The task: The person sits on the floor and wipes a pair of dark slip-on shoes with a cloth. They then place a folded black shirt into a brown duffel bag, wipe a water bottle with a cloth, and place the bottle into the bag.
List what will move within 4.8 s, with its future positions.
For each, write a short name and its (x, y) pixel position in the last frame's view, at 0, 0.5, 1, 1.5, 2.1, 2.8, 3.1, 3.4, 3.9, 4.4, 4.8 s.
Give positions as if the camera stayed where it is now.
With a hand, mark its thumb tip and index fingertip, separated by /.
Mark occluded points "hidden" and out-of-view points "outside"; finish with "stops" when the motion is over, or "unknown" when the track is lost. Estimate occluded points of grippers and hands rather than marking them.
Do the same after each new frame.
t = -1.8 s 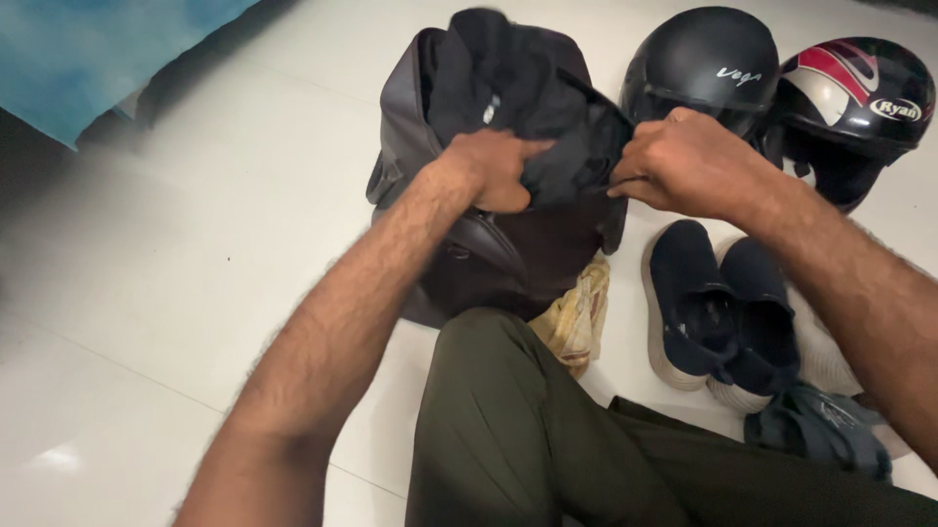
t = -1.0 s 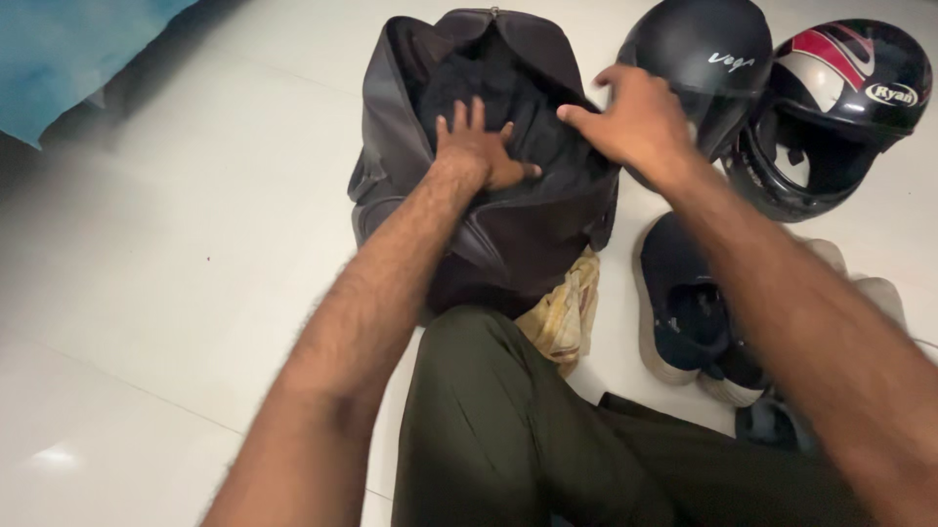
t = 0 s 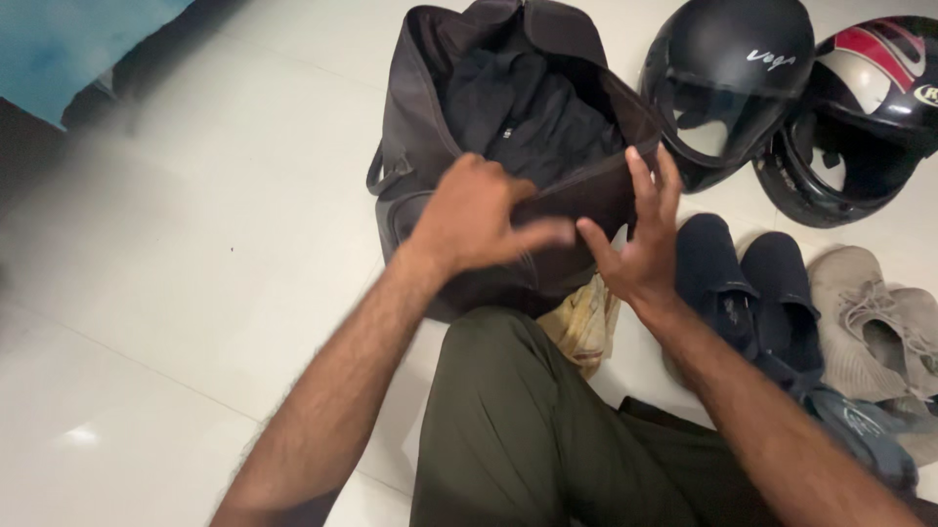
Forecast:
brown duffel bag: (506, 168) (490, 153) (505, 173) (503, 162) (497, 150) (494, 155) (487, 146) (499, 173) stops
black shirt: (528, 117) (528, 117) (506, 94) (521, 103) stops
yellow cloth: (583, 322) (583, 322) (583, 322) (583, 322) (583, 322) (583, 322) (583, 322) (582, 363) (625, 382) (596, 340) (596, 340)
blue-grey cloth: (857, 436) (857, 436) (857, 436) (857, 436) (857, 436) (857, 436) (857, 436) (857, 436) (857, 436) (901, 491) outside
navy slip-on shoe: (711, 278) (711, 278) (711, 278) (711, 278) (711, 278) (711, 278) (711, 278) (711, 278) (711, 278) (872, 357) (802, 335)
left hand: (556, 218)/(520, 202) (530, 161)/(501, 175) (581, 147)/(532, 137) (486, 87)/(471, 69) (472, 62)/(455, 72) (540, 142)/(524, 73) (593, 200)/(610, 136) (708, 230)/(707, 196) (626, 362)/(632, 340) (758, 342)/(757, 321) (755, 316)/(688, 311)
right hand: (583, 218)/(639, 148) (545, 163)/(573, 111) (591, 175)/(596, 151) (619, 93)/(644, 72) (567, 75)/(594, 113) (532, 146)/(521, 133) (617, 216)/(617, 189) (574, 330)/(577, 302) (684, 416)/(677, 395) (826, 442)/(838, 413) outside

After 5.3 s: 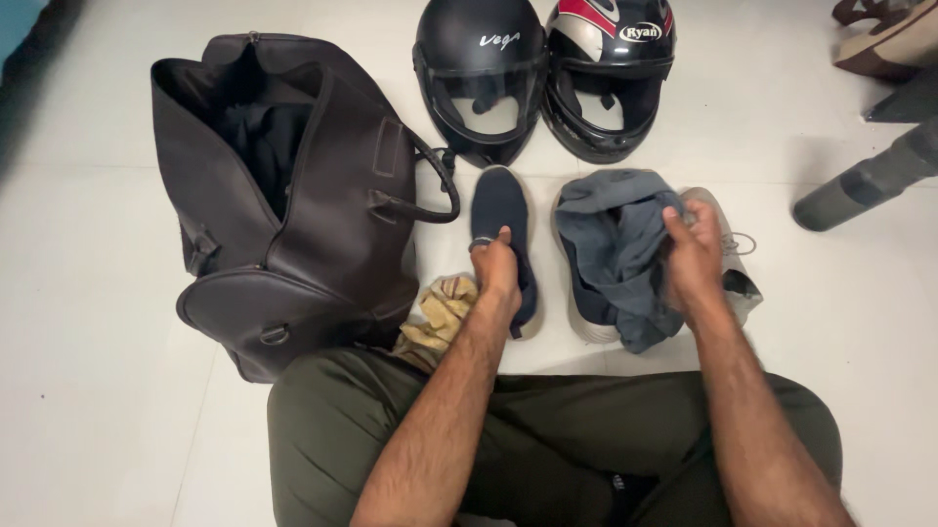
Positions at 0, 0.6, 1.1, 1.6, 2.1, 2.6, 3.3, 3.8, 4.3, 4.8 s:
blue-grey cloth: (623, 249) (657, 209) (690, 289) (683, 295) (643, 285) (646, 300) (675, 290) (699, 288) (655, 285) (667, 276)
navy slip-on shoe: (501, 242) (650, 162) (693, 187) (716, 222) (620, 226) (605, 252) (636, 258) (644, 237) (637, 213) (656, 185)
left hand: (506, 225)/(500, 236) (584, 218)/(604, 207) (668, 248)/(626, 296) (641, 247)/(654, 252) (557, 229)/(587, 245) (590, 276)/(601, 265) (599, 309)/(622, 253) (635, 307)/(646, 270) (607, 282)/(601, 285) (551, 216)/(590, 207)
right hand: (667, 213)/(675, 203) (578, 268)/(597, 216) (744, 163)/(755, 157) (783, 206)/(745, 212) (575, 274)/(579, 241) (613, 256)/(603, 218) (699, 208)/(693, 167) (587, 267)/(571, 252) (637, 236)/(628, 194) (606, 242)/(596, 200)

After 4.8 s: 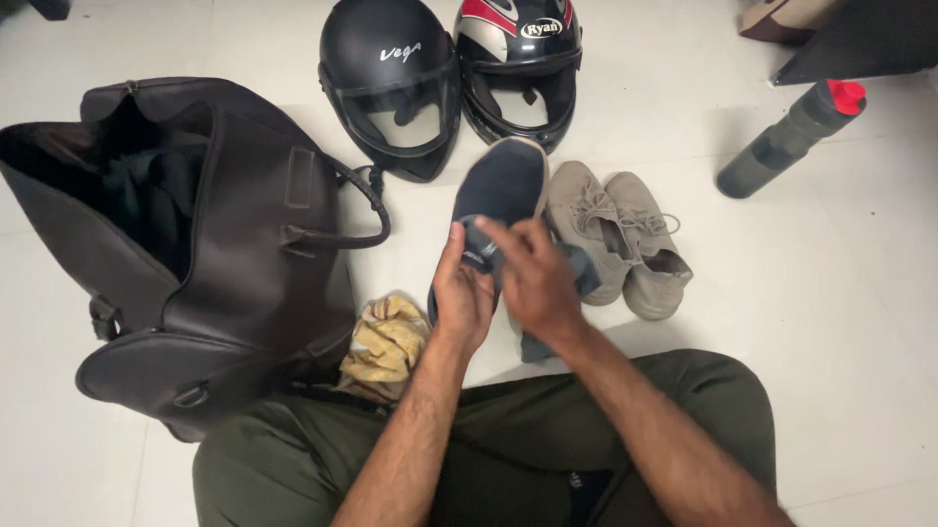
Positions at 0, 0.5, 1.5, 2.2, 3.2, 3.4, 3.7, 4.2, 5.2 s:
blue-grey cloth: (557, 285) (541, 288) (560, 246) (564, 255) (546, 321) (567, 324) (530, 367) (492, 350) (556, 242)
navy slip-on shoe: (494, 212) (494, 209) (518, 222) (526, 223) (455, 189) (477, 181) (526, 218) (410, 184) (458, 265)
left hand: (453, 234)/(491, 219) (410, 233)/(471, 224) (479, 232)/(508, 227) (495, 238)/(527, 227) (396, 212)/(429, 185) (412, 203)/(454, 172) (465, 214)/(505, 196) (377, 211)/(427, 223) (517, 284)/(514, 290)
right hand: (512, 252)/(492, 213) (498, 284)/(490, 240) (570, 229)/(586, 211) (567, 248)/(576, 236) (483, 318)/(493, 288) (506, 287)/(522, 252) (525, 264)/(508, 244) (518, 266)/(480, 280) (531, 257)/(518, 206)

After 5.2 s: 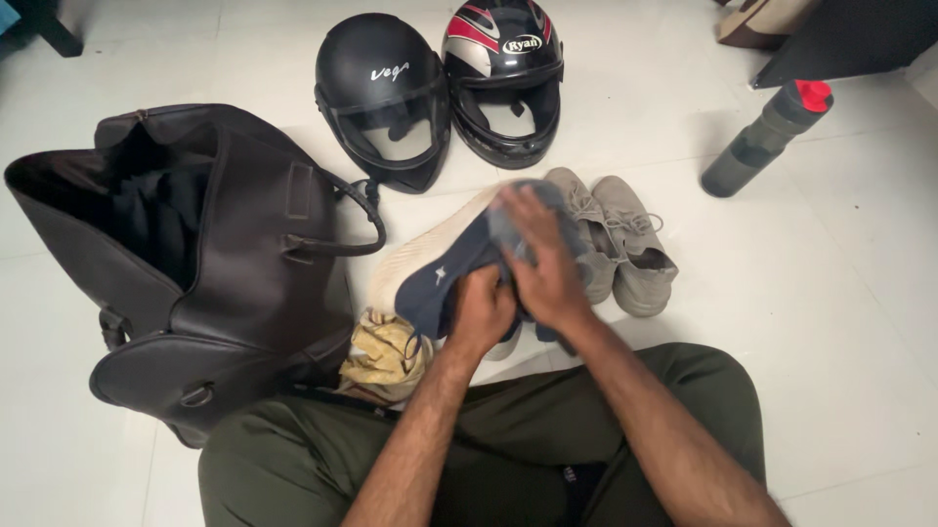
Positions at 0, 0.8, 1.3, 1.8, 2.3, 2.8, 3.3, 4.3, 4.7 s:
blue-grey cloth: (535, 234) (625, 322) (625, 322) (625, 322) (625, 322) (663, 261) (735, 233) (714, 195) (628, 251)
navy slip-on shoe: (447, 263) (433, 239) (457, 248) (452, 242) (460, 251) (460, 228) stops
navy slip-on shoe: (506, 341) (506, 341) (525, 244) (514, 242) (515, 242) (490, 236) stops
grey water bottle with red cap: (767, 139) (767, 139) (767, 139) (767, 139) (767, 139) (767, 139) (770, 117) (715, 66) (581, 119)
left hand: (506, 280)/(503, 286) (385, 228)/(435, 203) (419, 227)/(453, 204) (490, 238)/(494, 239) (480, 285)/(435, 245) (500, 254)/(455, 216) (576, 265)/(571, 206) (574, 246)/(576, 193) (584, 248)/(549, 145)
right hand: (514, 251)/(499, 202) (517, 379)/(512, 294) (541, 299)/(562, 283) (521, 296)/(552, 296) (521, 288)/(549, 272) (686, 142)/(737, 125) (785, 102)/(904, 118) (699, 100)/(759, 47) (570, 206)/(601, 146)

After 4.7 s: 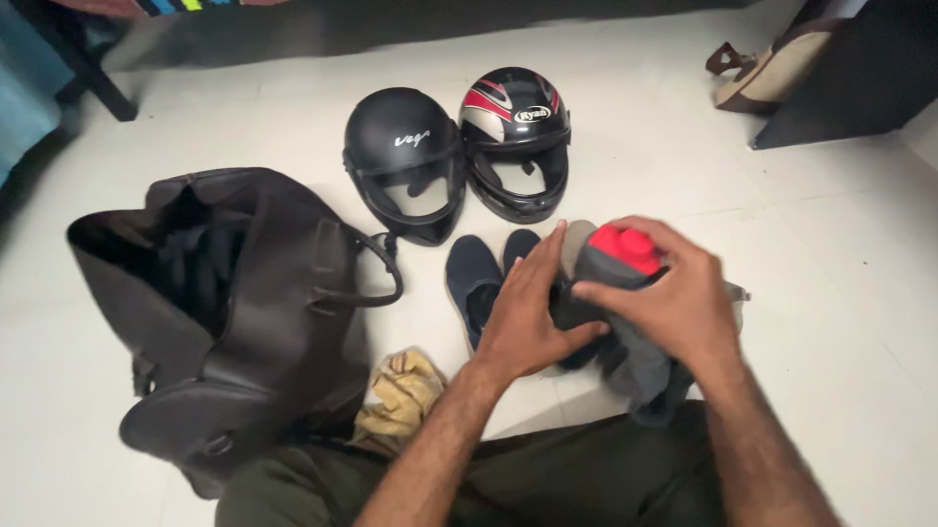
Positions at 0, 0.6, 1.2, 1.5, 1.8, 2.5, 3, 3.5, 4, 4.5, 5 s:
yellow cloth: (399, 398) (399, 398) (399, 398) (399, 398) (399, 398) (389, 434) (410, 479) (424, 432) (549, 364) (488, 373) (463, 374)
blue-grey cloth: (648, 366) (526, 425) (536, 397) (527, 370) (613, 338) (592, 365) stops
grey water bottle with red cap: (604, 285) (419, 365) (472, 422) (461, 410) (385, 377) (310, 368) (313, 364) (329, 374) (376, 390) (458, 372) (445, 358)
left hand: (596, 331)/(558, 226) (460, 304)/(439, 266) (506, 331)/(515, 301) (491, 318)/(498, 299) (419, 280)/(432, 269) (393, 282)/(371, 248) (393, 278)/(371, 246) (401, 283)/(378, 250) (443, 293)/(423, 261) (518, 345)/(465, 276) (501, 333)/(443, 267)
right hand: (582, 291)/(613, 230) (546, 425)/(533, 380) (556, 315)/(554, 275) (538, 320)/(527, 301) (702, 231)/(682, 234) (399, 455)/(405, 404) (525, 311)/(517, 345) (445, 381)/(448, 355) (607, 290)/(578, 278) (498, 345)/(549, 281) (488, 355)/(503, 295)

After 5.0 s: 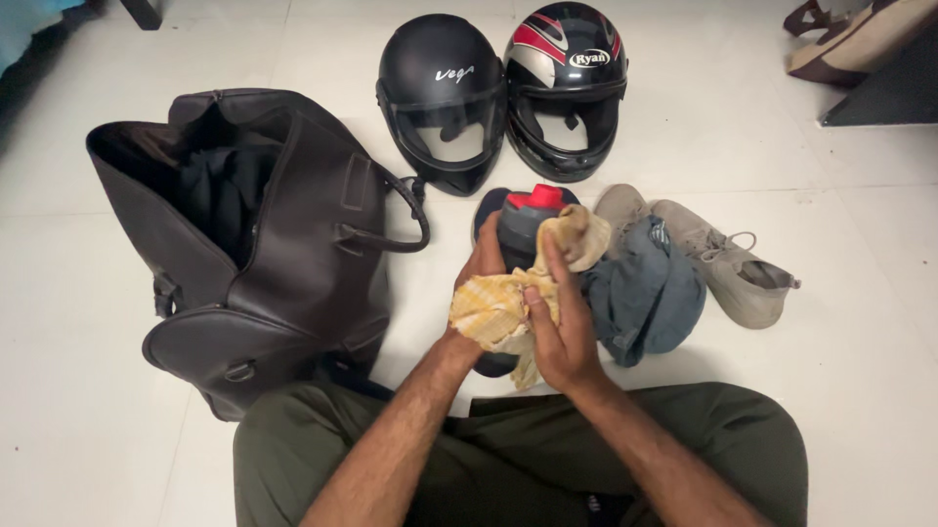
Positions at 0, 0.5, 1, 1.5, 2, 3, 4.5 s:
yellow cloth: (516, 297) (501, 315) (512, 301) (505, 333) (528, 311) (516, 328) (555, 323)
grey water bottle with red cap: (523, 256) (483, 242) (518, 264) (465, 248) (515, 263) (451, 251) (517, 287)
left hand: (546, 273)/(497, 207) (494, 231)/(486, 203) (519, 247)/(526, 231) (420, 215)/(473, 199) (540, 256)/(526, 225) (497, 229)/(440, 191) (506, 256)/(493, 195)
right hand: (535, 289)/(554, 235) (510, 307)/(510, 285) (532, 252)/(548, 212) (497, 335)/(491, 292) (534, 280)/(533, 249) (532, 307)/(513, 303) (537, 324)/(537, 277)

